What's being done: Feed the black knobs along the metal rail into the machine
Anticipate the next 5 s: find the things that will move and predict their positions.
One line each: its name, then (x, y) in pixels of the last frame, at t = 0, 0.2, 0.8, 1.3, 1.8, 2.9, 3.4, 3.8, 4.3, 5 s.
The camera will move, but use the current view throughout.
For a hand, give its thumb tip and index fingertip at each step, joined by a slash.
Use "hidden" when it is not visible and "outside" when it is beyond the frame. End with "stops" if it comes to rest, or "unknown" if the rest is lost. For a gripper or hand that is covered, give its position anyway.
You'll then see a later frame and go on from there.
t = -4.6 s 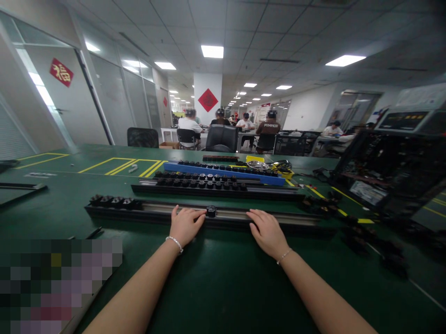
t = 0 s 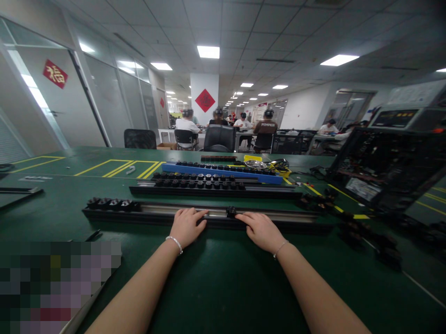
black knob: (231, 212) (231, 212) (233, 212) (235, 212) (237, 213) (241, 213) (245, 213) (248, 214) (253, 214) (254, 213)
right hand: (249, 227)/(236, 217) (250, 227)/(236, 217) (251, 229)/(237, 217) (251, 228)/(239, 218) (253, 227)/(241, 218) (254, 223)/(244, 219) (242, 214)/(244, 209) (245, 214)/(247, 210) (250, 213)/(252, 211) (252, 213)/(253, 212)

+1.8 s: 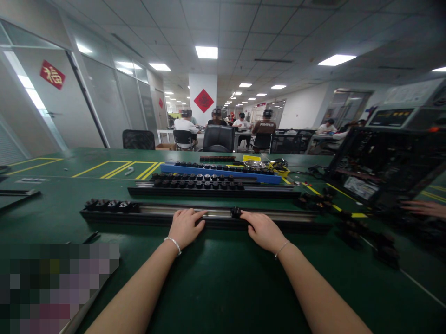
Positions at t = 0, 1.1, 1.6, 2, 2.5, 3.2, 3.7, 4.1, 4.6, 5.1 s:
black knob: (236, 212) (240, 213) (243, 213) (246, 213) (252, 213) (253, 213) (253, 213) (255, 213) (259, 213) (260, 213)
right hand: (252, 227)/(240, 218) (253, 223)/(243, 219) (241, 214)/(243, 209) (244, 213)/(245, 210) (249, 213)/(251, 210) (251, 213)/(252, 211) (251, 213)/(253, 211) (254, 213)/(256, 211) (258, 213)/(258, 212) (259, 213)/(260, 211)

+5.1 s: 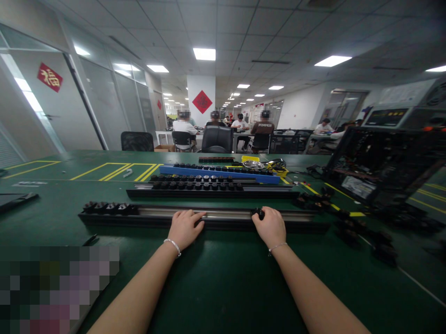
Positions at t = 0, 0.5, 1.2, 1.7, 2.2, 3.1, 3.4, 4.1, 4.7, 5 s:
black knob: (259, 213) (265, 213) (268, 213) (270, 213) (270, 213) (276, 213) (279, 213) (282, 213) (285, 213) (286, 214)
right hand: (258, 214)/(259, 212) (262, 213)/(263, 216) (265, 213)/(267, 217) (267, 214)/(271, 218) (266, 213)/(271, 219) (272, 213)/(276, 218) (274, 212)/(278, 218) (278, 212)/(282, 217) (280, 212)/(284, 217) (281, 213)/(285, 217)

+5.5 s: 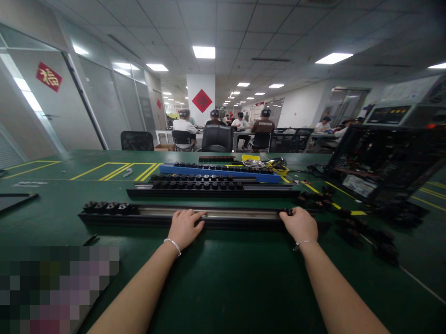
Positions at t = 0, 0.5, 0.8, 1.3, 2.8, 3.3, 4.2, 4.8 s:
black knob: (289, 212) (294, 212) (295, 212) (300, 214) (310, 215) (312, 215) (321, 217) (327, 218)
right hand: (283, 212)/(288, 217) (288, 212)/(293, 216) (289, 212)/(294, 216) (292, 212)/(299, 217) (303, 213)/(308, 217) (306, 213)/(311, 217) (313, 214)/(320, 217) (320, 215)/(325, 218)

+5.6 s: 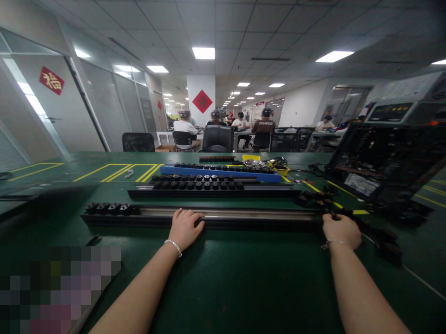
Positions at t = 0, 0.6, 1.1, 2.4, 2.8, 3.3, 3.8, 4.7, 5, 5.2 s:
black knob: (125, 209) (125, 209) (125, 209) (125, 209) (125, 209) (129, 210) (133, 210) (137, 210) stops
left hand: (203, 221)/(204, 218) (203, 221)/(204, 218) (203, 221)/(203, 218) (150, 209)/(140, 207) (145, 209)/(140, 208) (142, 210)/(139, 206) (147, 210)/(144, 207) (150, 209)/(147, 207) (146, 208)/(136, 208) (148, 208)/(138, 207)
right hand: (327, 214)/(333, 217) (327, 212)/(333, 217) (325, 213)/(334, 215) (350, 227)/(370, 225) (311, 213)/(309, 204) (302, 213)/(297, 211) (293, 211)/(287, 209) (253, 223)/(253, 222) stops

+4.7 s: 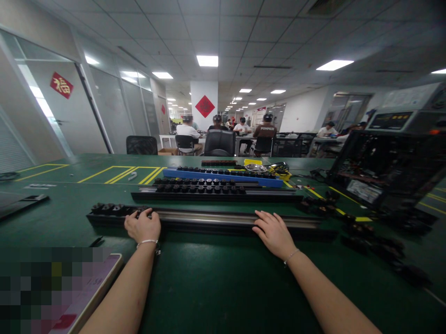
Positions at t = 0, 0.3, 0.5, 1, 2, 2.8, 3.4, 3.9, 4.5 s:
black knob: (141, 212) (143, 213) (144, 212) (147, 213) (156, 212) (159, 212) (162, 212) (165, 212) (169, 213)
left hand: (152, 212)/(150, 210) (149, 211)/(139, 210) (150, 211)/(140, 209) (153, 211)/(144, 209) (160, 211)/(150, 207) (163, 212)/(154, 208) (166, 212)/(157, 208) (169, 213)/(161, 208) (173, 213)/(165, 208)

